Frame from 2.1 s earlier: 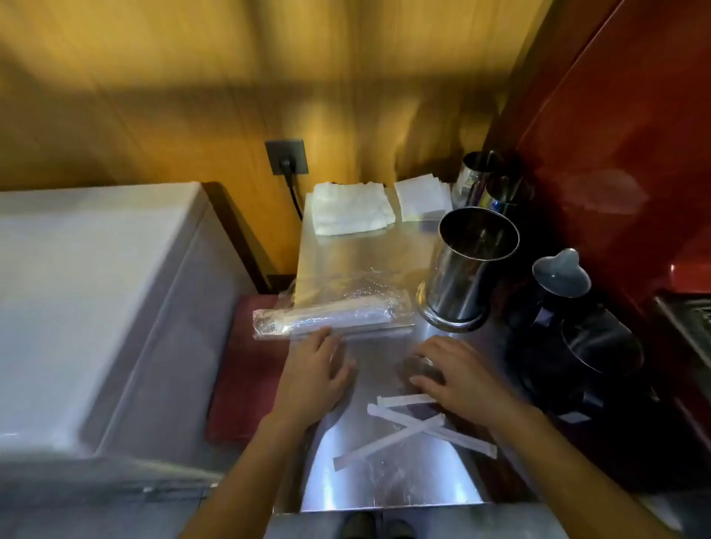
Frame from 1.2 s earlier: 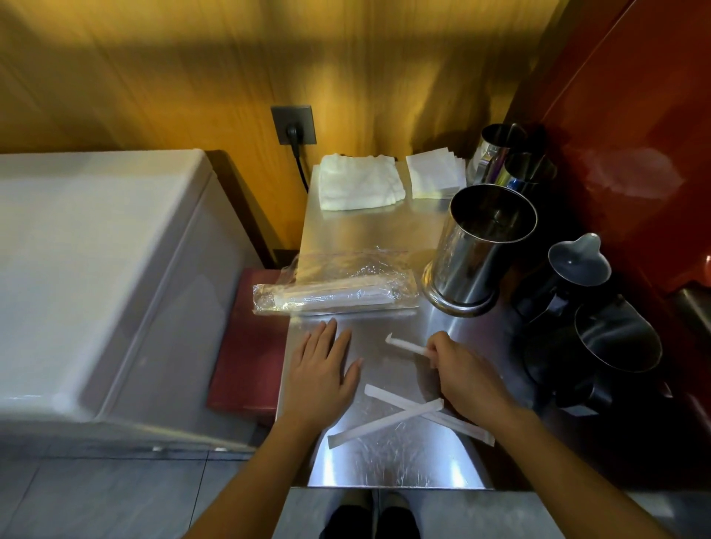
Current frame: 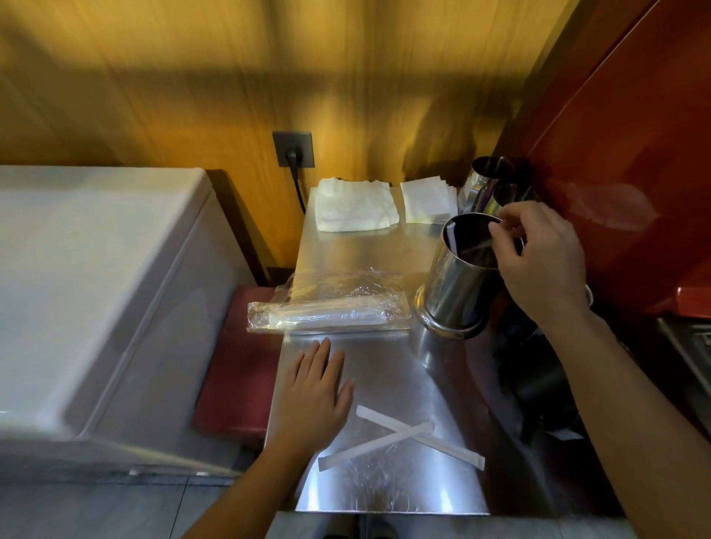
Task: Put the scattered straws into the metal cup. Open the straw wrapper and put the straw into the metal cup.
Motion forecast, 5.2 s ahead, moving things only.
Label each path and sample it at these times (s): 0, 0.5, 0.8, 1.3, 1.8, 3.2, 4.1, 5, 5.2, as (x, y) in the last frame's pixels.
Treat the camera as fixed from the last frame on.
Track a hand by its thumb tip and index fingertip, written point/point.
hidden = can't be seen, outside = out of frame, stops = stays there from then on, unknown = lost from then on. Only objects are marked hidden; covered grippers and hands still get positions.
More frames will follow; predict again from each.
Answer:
pair of paper-wrapped straws: (400, 439) (381, 444) (380, 425) (409, 429) (431, 438) (455, 240) (468, 239) stops
bundle of white wrapped straws: (328, 313) (328, 313) (328, 313) (328, 313) (328, 313) (328, 313) (333, 324) (322, 338) (324, 337)
left hand: (349, 380)/(338, 359) (348, 381)/(337, 359) (347, 382)/(337, 356) (348, 381)/(338, 354) (348, 383)/(338, 354) (344, 383)/(340, 366) (320, 347)/(337, 319) (339, 321)/(341, 312) (338, 321)/(332, 317)
right hand: (495, 223)/(496, 216) (380, 454)/(373, 436) (369, 448)/(365, 429) (396, 438)/(395, 418) (391, 393)/(387, 377) (449, 217)/(449, 218) (350, 317)/(358, 309) (348, 295)/(354, 294) (346, 284)/(352, 279)

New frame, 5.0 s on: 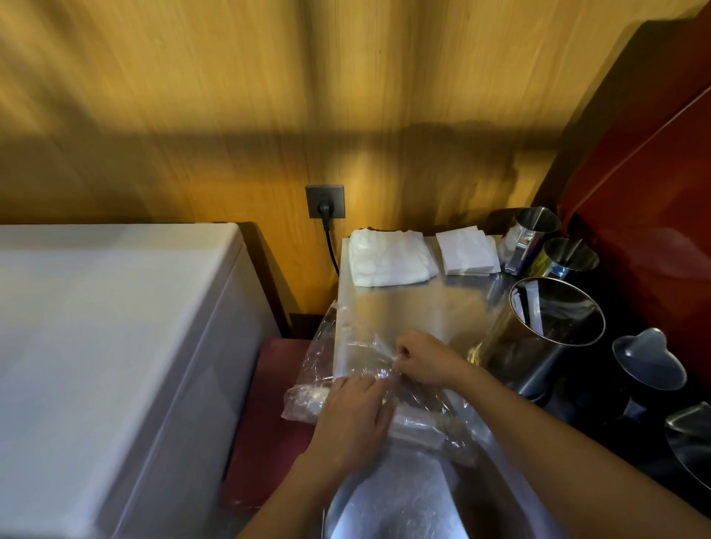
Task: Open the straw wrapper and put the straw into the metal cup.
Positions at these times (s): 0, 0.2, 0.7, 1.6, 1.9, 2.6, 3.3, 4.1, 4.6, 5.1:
bundle of white wrapped straws: (375, 415) (378, 413) (390, 432) (392, 460) (393, 462) (392, 453) (402, 452) (539, 391) (529, 394) (516, 386)
clear plastic bag: (375, 387) (375, 377) (382, 369) (395, 390) (397, 391) (396, 352) (380, 344) (422, 332) (406, 351) (399, 343)
left hand: (397, 397)/(395, 384) (393, 396)/(385, 389) (395, 401)/(389, 387) (404, 318)/(396, 305) (394, 289)/(385, 278) (436, 279)/(419, 201) (482, 235)/(462, 235) (322, 209)/(313, 220) (410, 266)/(407, 210) (490, 279)/(483, 288)
right hand: (397, 361)/(407, 362) (395, 350)/(403, 346) (392, 323)/(395, 316) (394, 308)/(400, 309) (396, 307)/(401, 300) (448, 321)/(448, 322) (465, 375)/(468, 373) (539, 305)/(536, 308) (512, 297)/(512, 299) (553, 306)/(552, 298)

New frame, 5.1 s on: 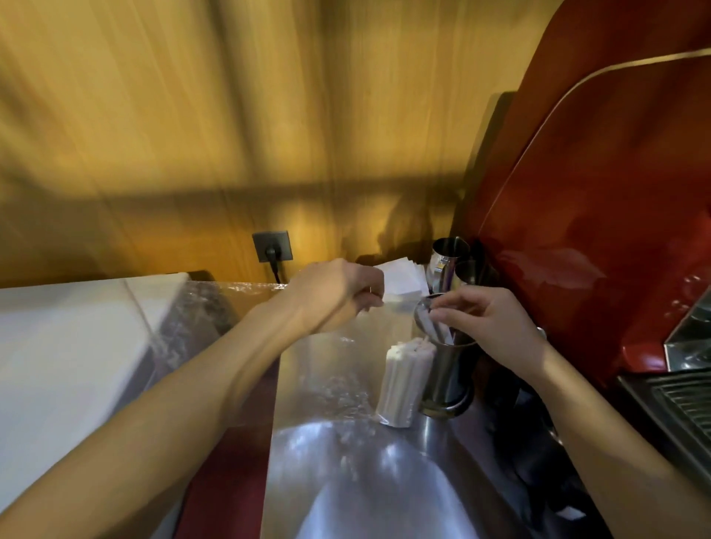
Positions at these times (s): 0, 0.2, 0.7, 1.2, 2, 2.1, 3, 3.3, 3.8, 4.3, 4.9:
bundle of white wrapped straws: (404, 381) (404, 381) (395, 372) (346, 390) (365, 362) (372, 347) (497, 325) (603, 334) (653, 329) (667, 348) (540, 310)
clear plastic bag: (306, 356) (311, 356) (305, 364) (303, 350) (339, 310) (356, 283) (511, 213) (601, 192) (624, 212) (606, 216) (519, 209)
left hand: (379, 295)/(375, 303) (365, 291)/(363, 296) (322, 296)/(324, 303) (335, 285)/(340, 291) (372, 236)/(368, 242) (378, 204)/(373, 213) (542, 50)/(534, 65) (639, 19)/(643, 27) (691, 40)/(684, 53) (637, 66)/(644, 76) (490, 99)/(489, 110)
right hand: (430, 312)/(427, 306) (428, 324)/(428, 306) (409, 289)/(407, 297) (411, 295)/(409, 297) (424, 325)/(426, 322) (431, 322)/(435, 317) (640, 360)/(645, 363) outside outside outside outside

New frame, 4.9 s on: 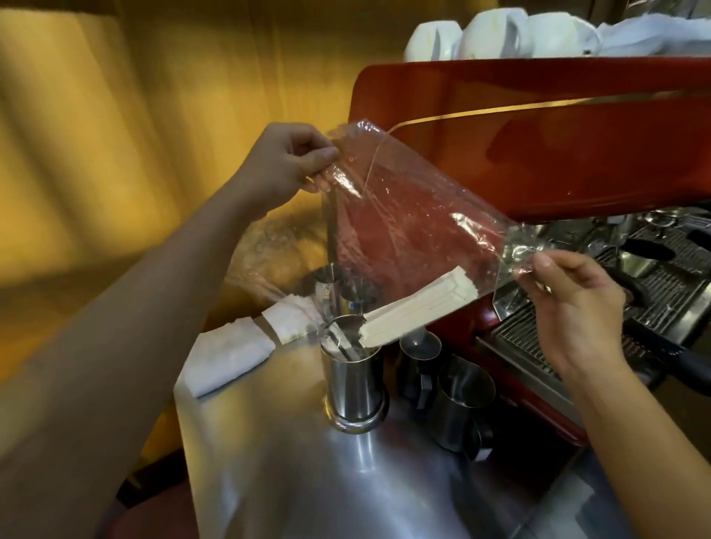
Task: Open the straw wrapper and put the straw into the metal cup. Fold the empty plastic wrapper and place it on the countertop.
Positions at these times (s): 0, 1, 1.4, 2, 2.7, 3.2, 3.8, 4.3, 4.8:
bundle of white wrapped straws: (418, 308) (374, 333) (375, 332) (375, 330) (364, 330) (366, 340) stops
clear plastic bag: (380, 236) (368, 231) (374, 238) (366, 239) (287, 239) (292, 231) (284, 212) (260, 245) (274, 357)
left hand: (334, 155)/(336, 164) (298, 204)/(299, 204) (288, 259)/(290, 254) (278, 261)/(283, 262) (247, 300)/(250, 298) (240, 290)/(241, 289) (201, 249)/(206, 256) (143, 261)/(140, 275) (158, 345)/(159, 354)
right hand: (536, 257)/(546, 256) (442, 295)/(448, 271) (431, 301)/(433, 289) (417, 287)/(416, 286) (367, 233)/(381, 241) (380, 238)/(392, 227) (388, 213)/(387, 214) (355, 236)/(355, 238) (348, 292)/(352, 296)

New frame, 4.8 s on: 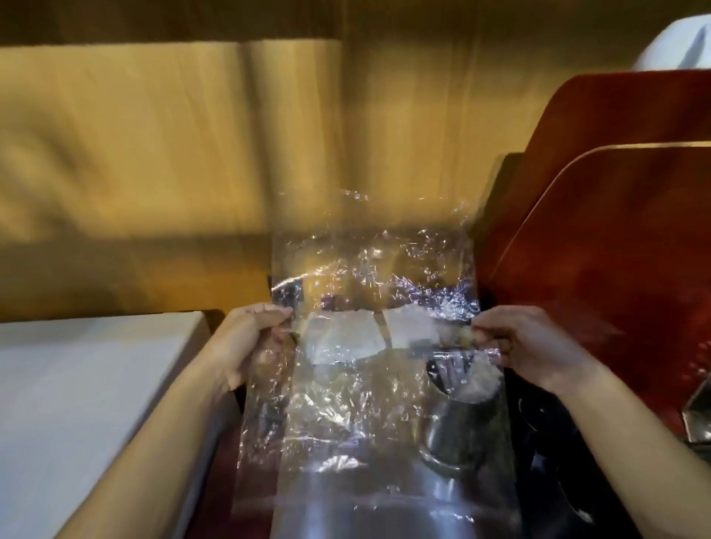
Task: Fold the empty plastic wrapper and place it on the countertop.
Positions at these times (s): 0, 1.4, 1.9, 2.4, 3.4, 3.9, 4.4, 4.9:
clear plastic bag: (378, 361) (353, 357) (338, 381) (344, 361) (345, 324) (354, 350) (350, 359) (370, 414)
left hand: (293, 313)/(291, 321) (244, 345)/(252, 345) (250, 324)/(260, 311) (277, 339)/(269, 285) (210, 280)/(258, 292) (327, 343)/(327, 351) (310, 345)/(313, 351) (290, 372)/(303, 374)
right hand: (472, 324)/(475, 330) (433, 350)/(428, 340) (430, 321)/(422, 324) (434, 319)/(434, 305) (399, 309)/(396, 298) (404, 327)/(404, 317) (409, 348)/(406, 346) (433, 360)/(422, 359)

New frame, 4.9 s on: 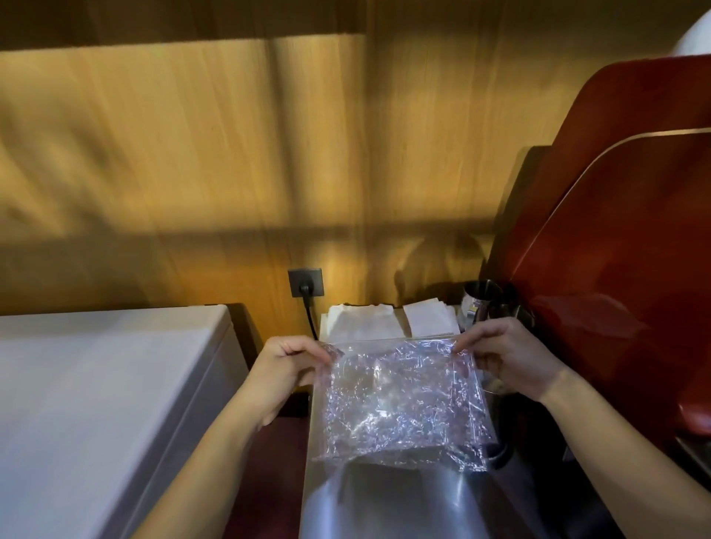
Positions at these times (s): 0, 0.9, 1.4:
clear plastic bag: (400, 402) (377, 432) (363, 420)
left hand: (320, 360)/(335, 362) (351, 409)/(343, 414) (334, 413)/(332, 412)
right hand: (462, 350)/(452, 349) (387, 372)/(379, 349) (387, 389)/(401, 371)

